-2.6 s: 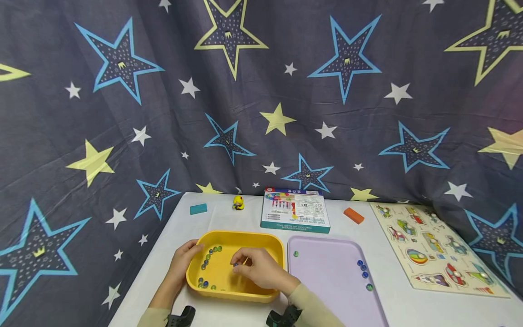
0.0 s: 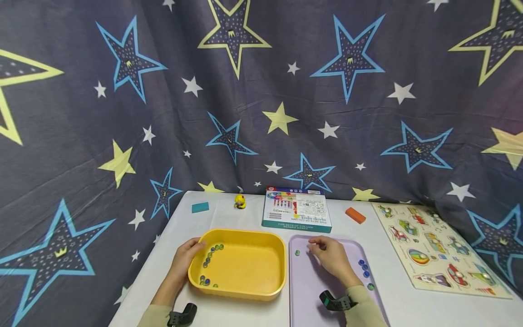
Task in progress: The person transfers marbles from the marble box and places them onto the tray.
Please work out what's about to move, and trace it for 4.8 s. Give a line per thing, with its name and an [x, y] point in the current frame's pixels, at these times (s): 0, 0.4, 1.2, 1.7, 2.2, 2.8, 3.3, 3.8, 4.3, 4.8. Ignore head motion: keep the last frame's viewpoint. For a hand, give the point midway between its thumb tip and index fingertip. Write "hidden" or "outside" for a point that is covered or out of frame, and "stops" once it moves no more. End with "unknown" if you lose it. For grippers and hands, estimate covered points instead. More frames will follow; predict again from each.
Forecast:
blue glass marble: [311, 248] [326, 255] [361, 272] stops
green glass marble: hidden hidden hidden hidden hidden hidden [208, 282] [215, 271] [242, 258] [282, 246]
right hand: [317, 245] [293, 239] [230, 269] [221, 273] [221, 281] [219, 289] [218, 288] [223, 274] [247, 260] [285, 248]

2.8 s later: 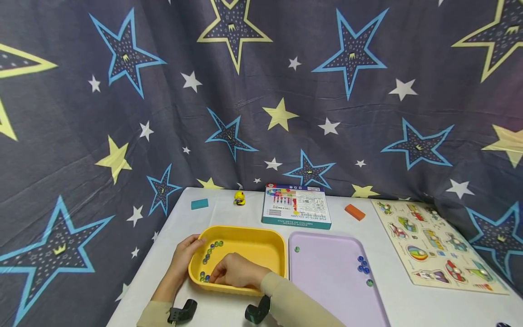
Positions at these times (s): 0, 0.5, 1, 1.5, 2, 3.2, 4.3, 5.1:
green glass marble: hidden [209, 279] [216, 268] [243, 255] [283, 243] [310, 247] stops
right hand: [219, 286] [218, 284] [224, 271] [247, 257] [285, 245] [318, 248] [318, 245] [262, 252]

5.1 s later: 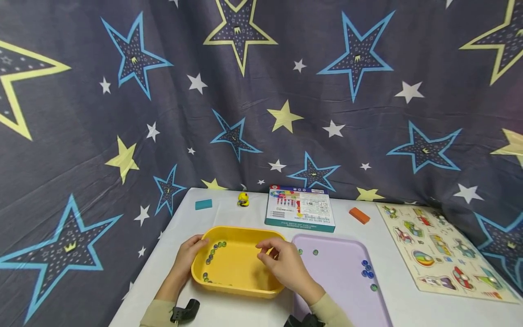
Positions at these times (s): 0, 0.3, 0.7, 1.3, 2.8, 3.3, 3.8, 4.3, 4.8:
dark green glass marble: hidden hidden hidden hidden [228, 274] [248, 254] [280, 241] [305, 236] [320, 240]
right hand: [265, 254] [241, 265] [231, 272] [228, 284] [233, 274] [253, 258] [284, 246] [311, 238] [328, 241]

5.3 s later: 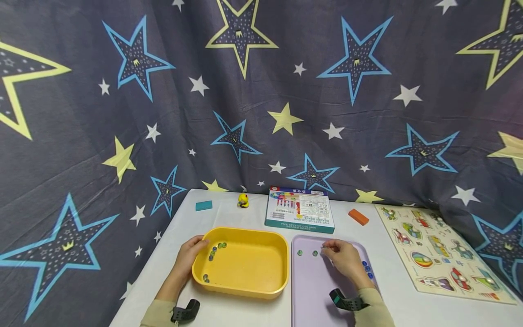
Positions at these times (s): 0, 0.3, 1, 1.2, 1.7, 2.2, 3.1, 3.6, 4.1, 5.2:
dark green glass marble: [324, 249] [324, 251] [324, 250] [371, 283] stops
blue-green glass marble: hidden hidden hidden hidden hidden hidden hidden hidden [209, 279] [248, 259]
right hand: [332, 251] [331, 252] [332, 248] [329, 242] [289, 248] [248, 264] [219, 274] [215, 283] [216, 285] [251, 263]

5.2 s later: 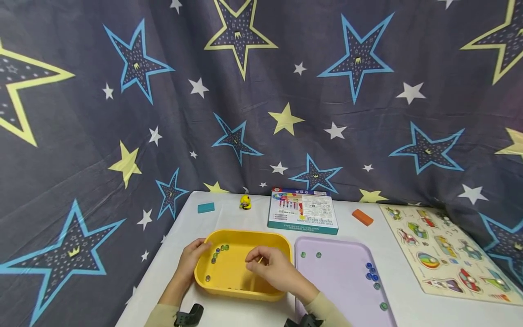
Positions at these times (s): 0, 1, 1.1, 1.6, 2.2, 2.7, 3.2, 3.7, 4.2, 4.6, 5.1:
blue-green glass marble: [248, 263] [323, 239] [328, 239] [327, 248] [328, 252] [328, 251] [363, 273] stops
right hand: [253, 266] [329, 240] [334, 241] [335, 250] [335, 254] [335, 248] [295, 248] [258, 267] [241, 282] [238, 288] [239, 292]

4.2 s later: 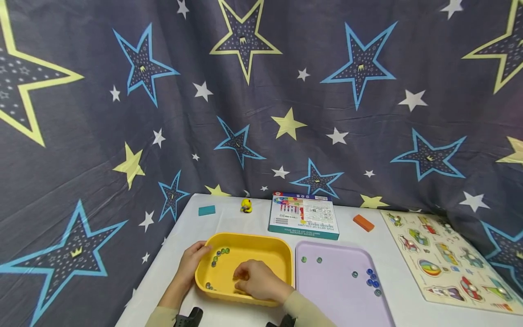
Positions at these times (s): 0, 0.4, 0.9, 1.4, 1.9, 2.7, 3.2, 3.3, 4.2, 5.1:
green glass marble: hidden hidden hidden hidden [237, 286] [273, 259] [321, 240] [326, 238] [332, 251] [330, 259]
right hand: [241, 286] [239, 292] [240, 296] [245, 297] [244, 286] [278, 260] [327, 240] [333, 239] [338, 252] [336, 261]

